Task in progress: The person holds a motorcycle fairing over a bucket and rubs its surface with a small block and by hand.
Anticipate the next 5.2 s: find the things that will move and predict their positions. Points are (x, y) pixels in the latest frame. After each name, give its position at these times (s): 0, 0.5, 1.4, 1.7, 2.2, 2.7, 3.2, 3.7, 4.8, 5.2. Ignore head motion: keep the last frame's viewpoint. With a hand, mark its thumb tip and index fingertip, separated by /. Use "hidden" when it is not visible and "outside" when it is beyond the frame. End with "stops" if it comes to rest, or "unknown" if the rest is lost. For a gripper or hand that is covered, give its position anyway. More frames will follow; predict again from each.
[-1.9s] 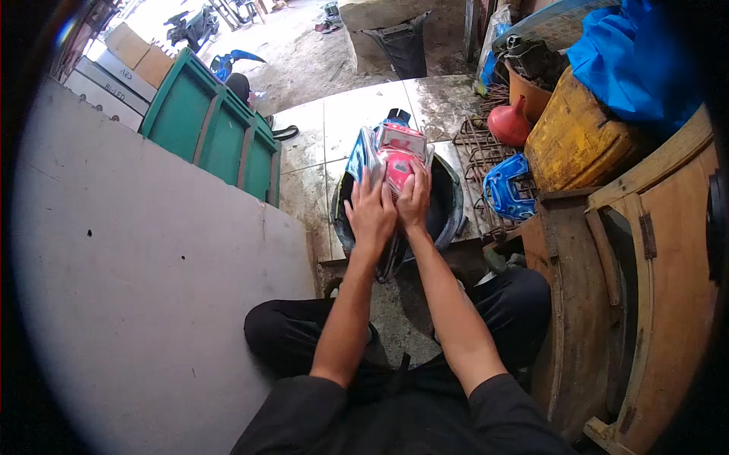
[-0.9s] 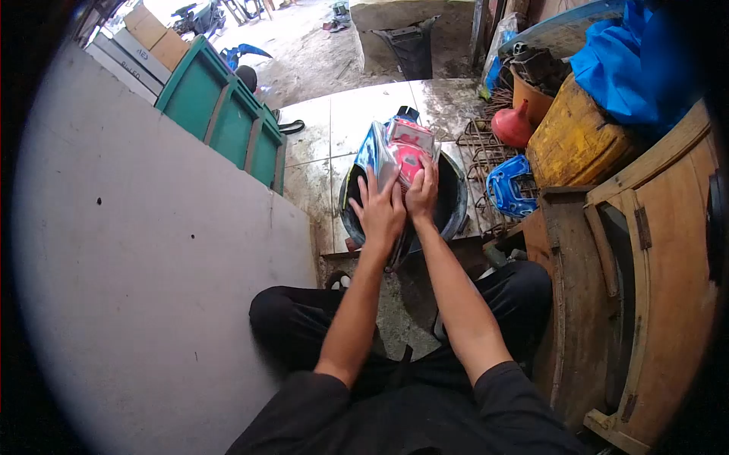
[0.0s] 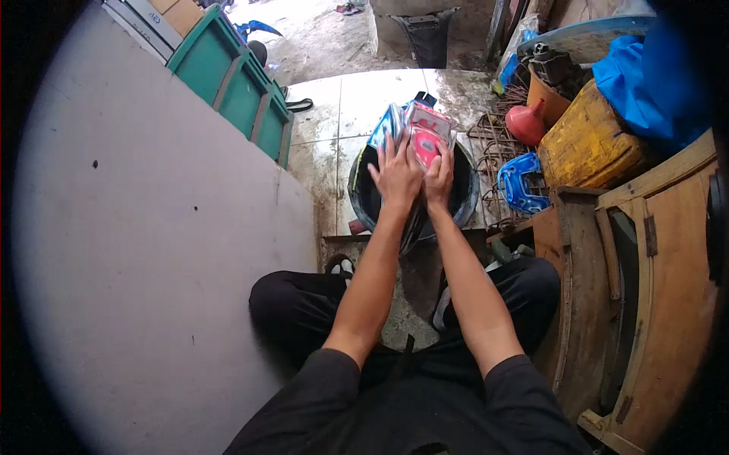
small grey sanding block: (399, 139) (394, 138) (397, 180) (391, 194) (391, 181) (408, 171) (411, 165) (409, 164) (411, 170) (409, 155)
left hand: (412, 149)/(404, 131) (404, 152)/(398, 135) (410, 191)/(404, 170) (406, 203)/(401, 181) (404, 188)/(393, 171) (419, 192)/(414, 167) (424, 186)/(420, 159) (420, 182)/(416, 157) (421, 189)/(419, 163) (421, 175)/(415, 151)

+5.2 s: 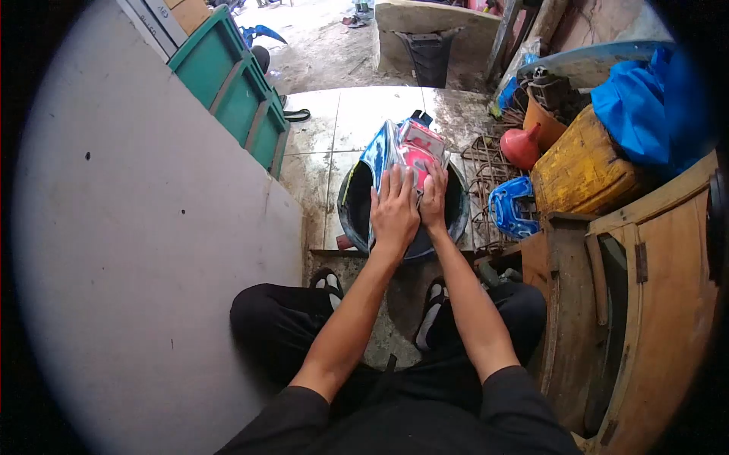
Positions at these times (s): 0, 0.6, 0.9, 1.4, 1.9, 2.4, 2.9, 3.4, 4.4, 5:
small grey sanding block: (401, 174) (399, 197) (398, 191) (397, 187) (399, 179) (397, 191) (392, 202) (392, 213) (389, 238) (392, 214)
left hand: (411, 195)/(407, 170) (410, 215)/(408, 190) (409, 212)/(405, 187) (408, 207)/(406, 181) (409, 200)/(406, 176) (413, 209)/(406, 185) (406, 218)/(399, 193) (405, 232)/(399, 207) (401, 258)/(397, 235) (404, 232)/(400, 208)
right hand: (428, 179)/(426, 161) (430, 178)/(428, 161) (429, 179)/(427, 162) (431, 180)/(428, 164) (429, 180)/(426, 163) (429, 179)/(427, 164) (430, 180)/(428, 165) (431, 180)/(428, 182) (430, 180)/(426, 184) (433, 181)/(422, 184)

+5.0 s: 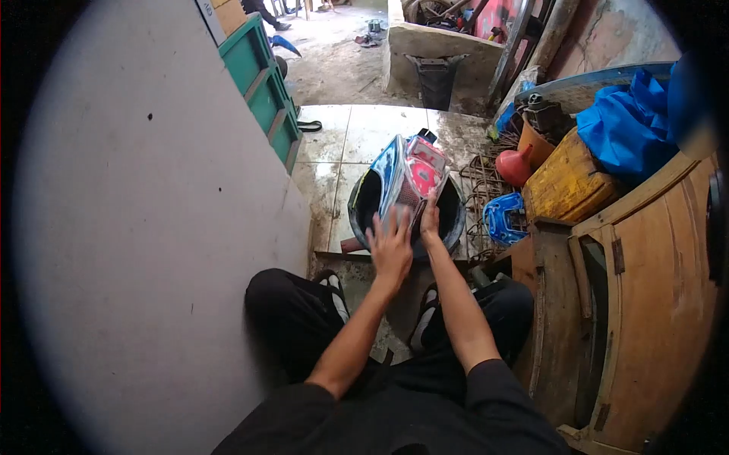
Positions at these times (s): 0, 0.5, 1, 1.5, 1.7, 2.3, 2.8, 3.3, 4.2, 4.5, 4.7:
small grey sanding block: (399, 215) (402, 203) (402, 211) (393, 232) (408, 183) (407, 183) (411, 180) (411, 182) (396, 238) (408, 193) (393, 242)
left hand: (408, 231)/(406, 210) (411, 217)/(407, 197) (411, 226)/(407, 205) (403, 247)/(399, 226) (419, 195)/(415, 177) (416, 197)/(413, 178) (425, 193)/(419, 174) (420, 198)/(415, 179) (405, 253)/(402, 232) (421, 206)/(413, 188) (403, 259)/(400, 237)
right hand: (434, 191)/(424, 195) (434, 191)/(425, 191) (433, 190)/(425, 194) (437, 192)/(428, 190) (437, 192)/(419, 192) (439, 191)/(422, 196) (418, 196)/(421, 195) (424, 198)/(422, 201) (439, 193)/(419, 201) (425, 195)/(421, 197) (439, 196)/(423, 201)

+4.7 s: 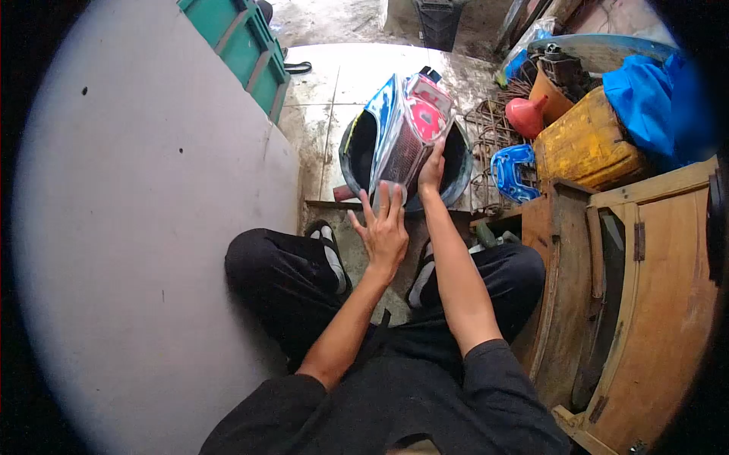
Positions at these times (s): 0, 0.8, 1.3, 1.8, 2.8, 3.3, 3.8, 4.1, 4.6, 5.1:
small grey sanding block: (391, 193) (411, 125) (407, 126) (407, 144) (394, 214) (394, 186) (406, 130) (400, 163) (386, 197) (389, 177)
left hand: (401, 213)/(399, 188) (427, 141)/(414, 118) (414, 142)/(410, 121) (423, 164)/(415, 139) (406, 222)/(401, 201) (408, 205)/(402, 181) (431, 153)/(415, 124) (414, 183)/(409, 157) (396, 214)/(396, 189) (401, 194)/(396, 170)

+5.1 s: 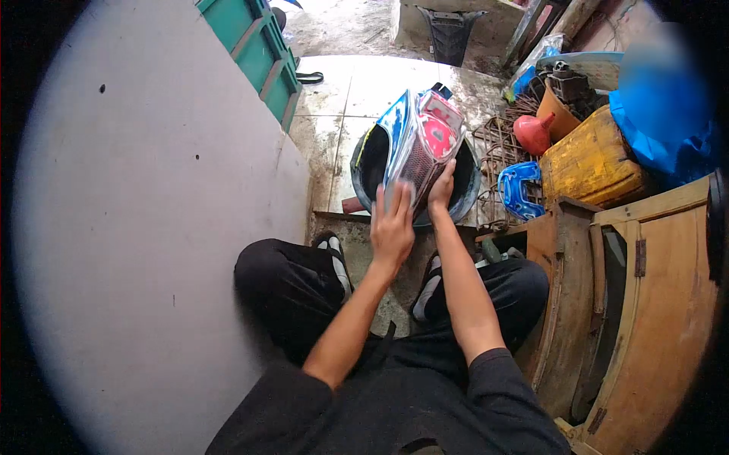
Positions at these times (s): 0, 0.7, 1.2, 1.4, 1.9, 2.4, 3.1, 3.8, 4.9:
small grey sanding block: (400, 192) (382, 222) (395, 208) (404, 179) (387, 207) (391, 199) (386, 173) (387, 155) (393, 201)
left hand: (411, 210)/(408, 186) (397, 232)/(391, 209) (407, 225)/(404, 201) (418, 196)/(411, 171) (403, 218)/(394, 196) (406, 207)/(399, 183) (398, 180)/(392, 161) (401, 159)/(394, 141) (408, 214)/(398, 190)

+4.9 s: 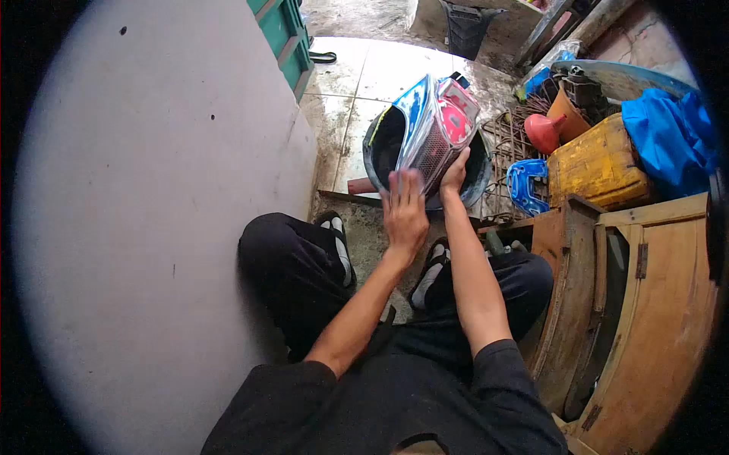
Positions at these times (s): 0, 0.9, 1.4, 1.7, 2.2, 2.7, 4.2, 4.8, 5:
small grey sanding block: (407, 182) (427, 158) (433, 147) (414, 176) (416, 172) (419, 153) (409, 180) (398, 200) (409, 178)
left hand: (421, 197)/(413, 172) (441, 182)/(442, 154) (450, 166)/(443, 138) (426, 187)/(424, 165) (421, 171)/(417, 161) (425, 155)/(414, 138) (420, 202)/(423, 175) (416, 215)/(413, 191) (424, 197)/(421, 171)

